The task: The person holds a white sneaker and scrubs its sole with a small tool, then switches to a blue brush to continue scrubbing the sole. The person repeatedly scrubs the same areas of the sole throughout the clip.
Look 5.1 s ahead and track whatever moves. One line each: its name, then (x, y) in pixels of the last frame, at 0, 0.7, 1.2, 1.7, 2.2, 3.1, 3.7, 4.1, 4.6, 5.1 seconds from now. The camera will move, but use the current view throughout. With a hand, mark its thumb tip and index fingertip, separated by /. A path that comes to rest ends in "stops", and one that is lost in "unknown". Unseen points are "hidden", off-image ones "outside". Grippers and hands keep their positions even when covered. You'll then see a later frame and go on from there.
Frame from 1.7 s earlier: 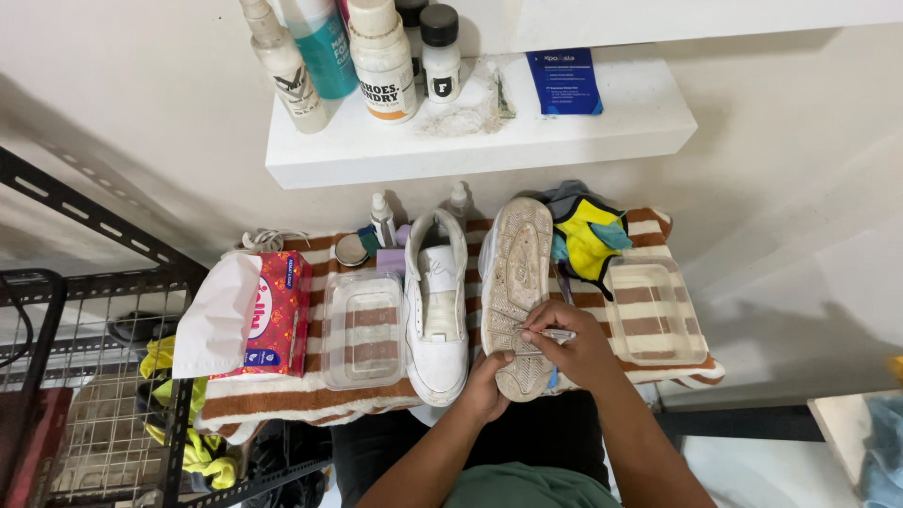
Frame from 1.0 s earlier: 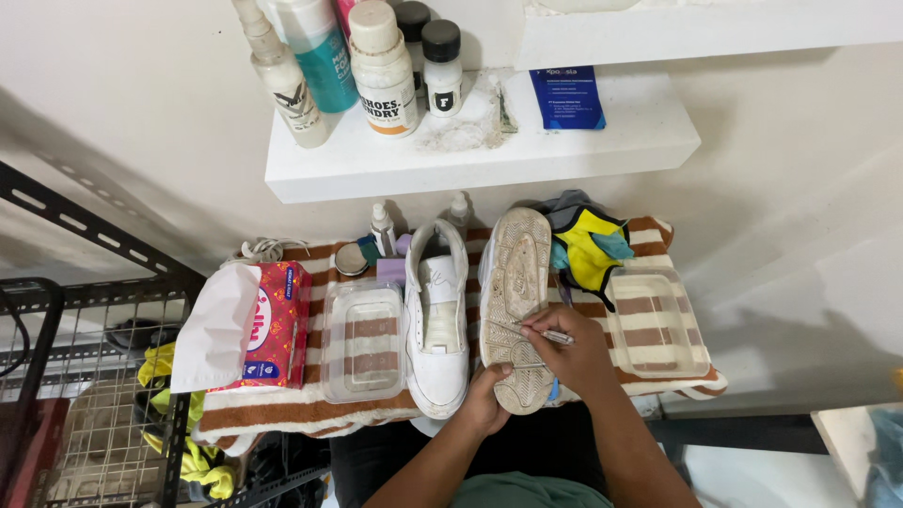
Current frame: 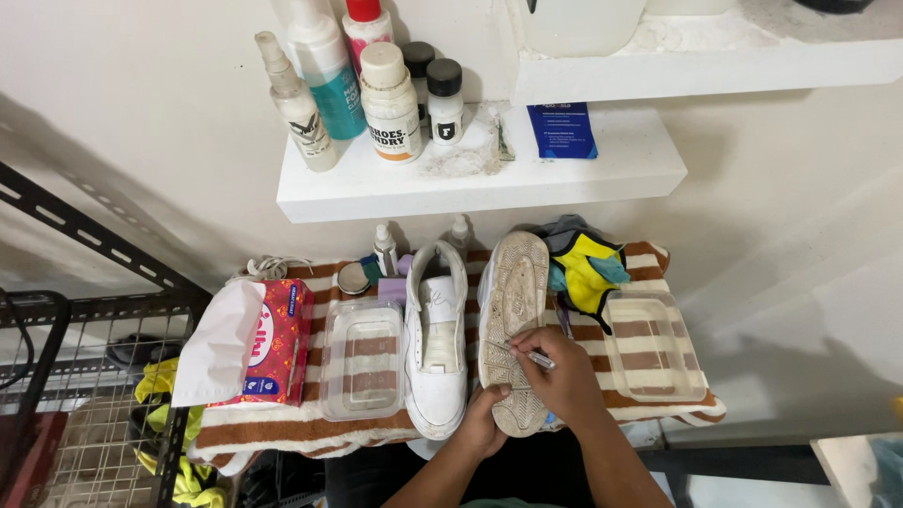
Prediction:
small silver pick tool: (536, 358) (543, 358) (532, 361) (532, 367) (559, 360) (524, 371) (537, 332) (535, 330) (538, 309) (540, 315)
right hand: (518, 361)/(520, 361) (512, 365)/(521, 369) (513, 361)/(519, 364) (509, 372)/(516, 374) (541, 349)/(546, 355) (493, 377)/(494, 377) (513, 333)/(517, 334) (513, 331)/(518, 334) (508, 320)/(520, 324) (511, 324)/(522, 327)

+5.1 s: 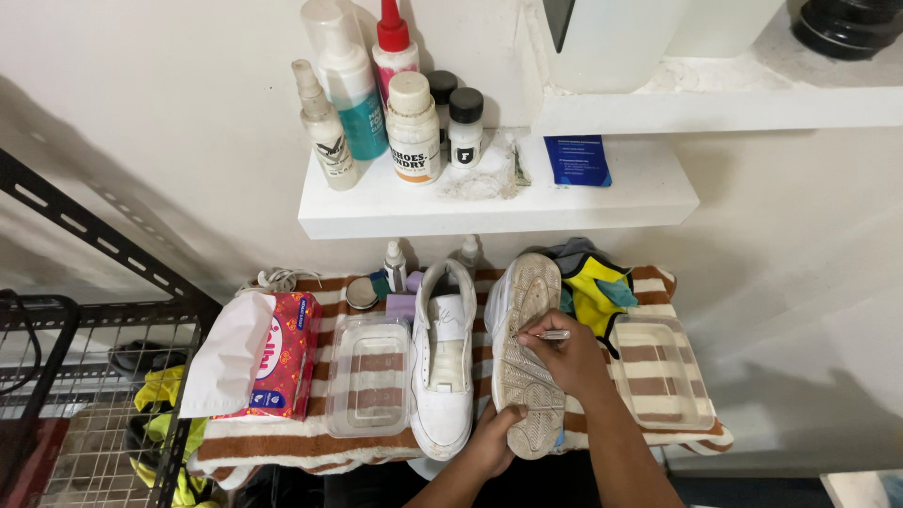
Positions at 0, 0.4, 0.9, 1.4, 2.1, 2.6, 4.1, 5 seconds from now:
small silver pick tool: (550, 336) (552, 344) (545, 366) (552, 347) (554, 347) (549, 350) (565, 346) (549, 339)
right hand: (520, 344)/(531, 347) (524, 356)/(536, 358) (524, 357)/(516, 357) (526, 347)/(532, 350) (523, 352)/(532, 354) (520, 355)/(532, 359) (538, 345)/(545, 345) (525, 344)/(531, 345)

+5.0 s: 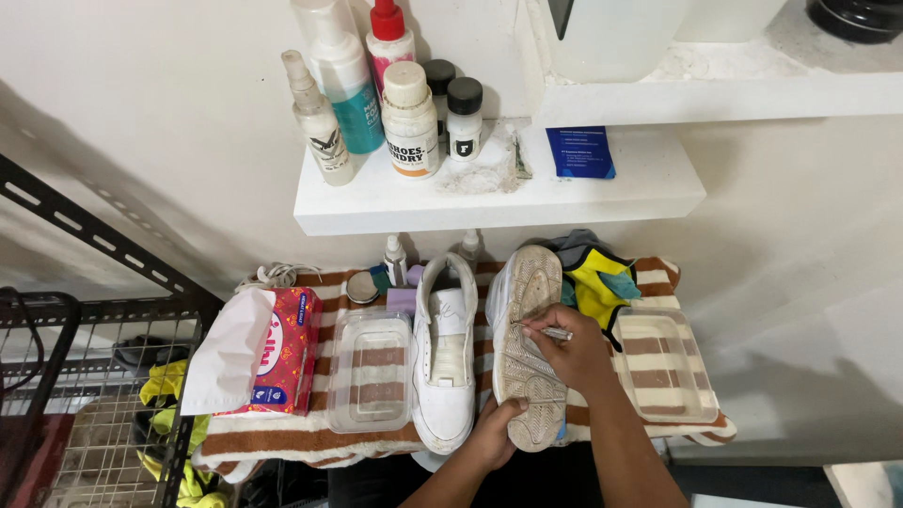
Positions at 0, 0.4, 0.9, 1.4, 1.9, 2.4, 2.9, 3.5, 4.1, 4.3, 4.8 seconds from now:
small silver pick tool: (552, 333) (548, 330) (547, 322) (554, 320) (554, 318) (550, 324) (570, 328) (569, 296) (569, 329) (565, 326) (568, 321)
left hand: (528, 413)/(533, 383) (528, 411)/(533, 385) (528, 415)/(533, 385) (526, 412)/(533, 384) (526, 413)/(533, 384) (527, 413)/(534, 383) (525, 411)/(531, 381) (517, 410)/(530, 388) (502, 397)/(528, 379) (505, 398)/(529, 381) (511, 400)/(532, 387)
right hand: (526, 339)/(533, 340) (523, 337)/(529, 337) (521, 334)/(535, 336) (529, 331)/(538, 331) (529, 326)/(537, 327) (525, 333)/(534, 335) (540, 337)/(547, 337) (543, 297)/(549, 296) (549, 340)/(554, 337) stops

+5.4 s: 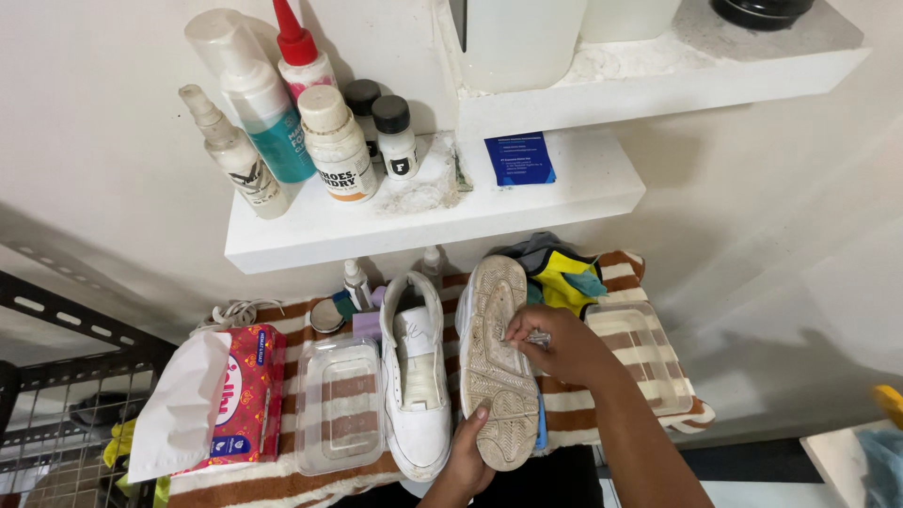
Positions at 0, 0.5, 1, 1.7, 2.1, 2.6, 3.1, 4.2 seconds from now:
small silver pick tool: (533, 339) (535, 333) (538, 334) (536, 332) (538, 323) (554, 302) (536, 288) hidden
blue long-handled brush: (542, 422) (542, 422) (542, 422) (542, 422) (542, 422) (542, 422) (542, 422) (568, 366)
left hand: (486, 417)/(508, 398) (488, 414)/(511, 397) (488, 414)/(504, 391) (486, 413)/(509, 395) (487, 415)/(507, 397) (486, 414)/(509, 397) (467, 420)/(491, 394) (448, 417)/(490, 386)
right hand: (514, 352)/(512, 350) (513, 346)/(515, 344) (519, 348)/(520, 348) (517, 347)/(522, 346) (513, 333)/(519, 332) (527, 309)/(536, 310) (515, 295)/(527, 298) (557, 339)/(556, 327)

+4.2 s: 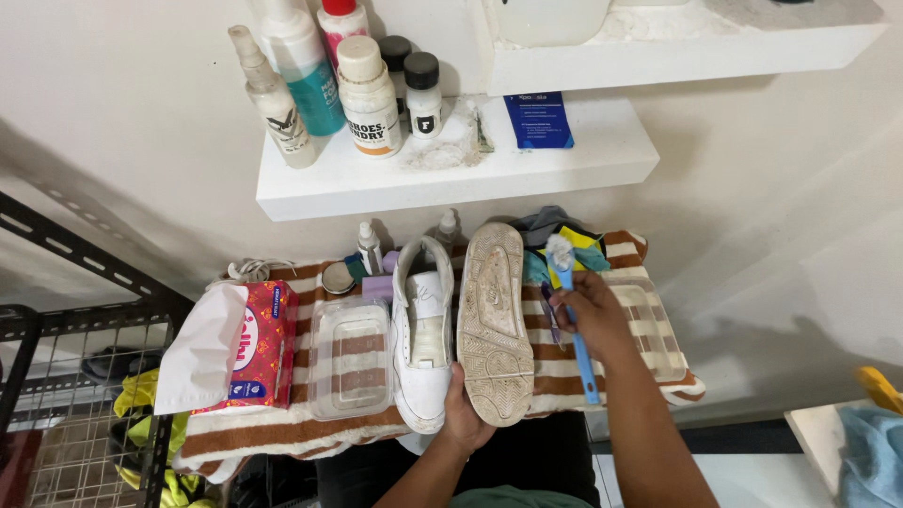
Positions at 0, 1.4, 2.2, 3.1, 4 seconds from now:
white sneaker with dirty sole: (494, 322) (517, 324) stops
blue long-handled brush: (576, 322) (669, 314) (569, 293) (553, 313) (556, 277)
left hand: (455, 374)/(495, 349) (471, 369)/(517, 354) (468, 366)/(515, 352) stops
right hand: (564, 303)/(562, 292) (621, 319)/(614, 331) (500, 353)/(495, 335) (498, 384)/(487, 364) (499, 343)/(490, 321)

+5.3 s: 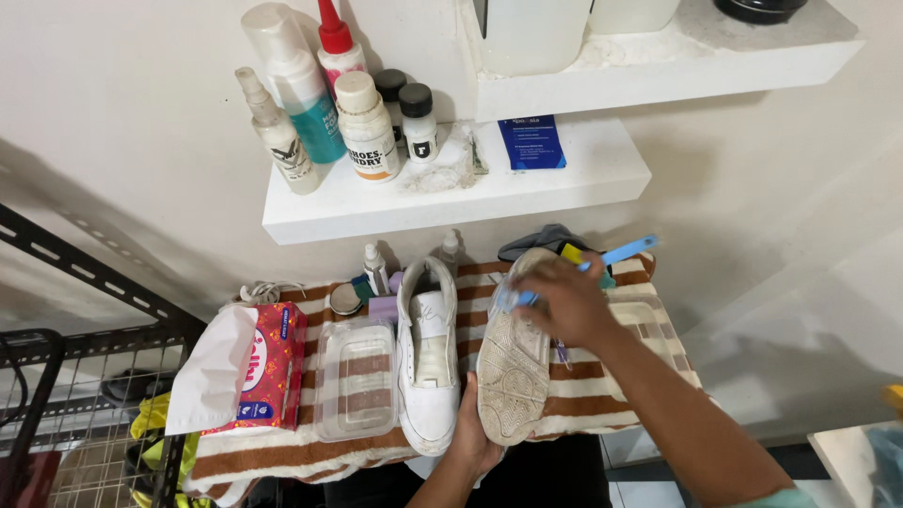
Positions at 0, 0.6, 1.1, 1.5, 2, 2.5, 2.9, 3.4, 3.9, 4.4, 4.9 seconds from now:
blue long-handled brush: (580, 270) (577, 278) (599, 272) (547, 336) (580, 299) (578, 289) (541, 318) (578, 279) (562, 299) (544, 322) (581, 271)
right hand: (516, 320)/(514, 299) (516, 328)/(511, 310) (528, 311)/(530, 291) (490, 406)/(483, 383) (509, 348)/(506, 326) (507, 340)/(505, 317) (489, 388)/(480, 369) (513, 336)/(510, 314) (511, 363)/(498, 341) (494, 396)/(486, 378) (517, 324)/(513, 300)

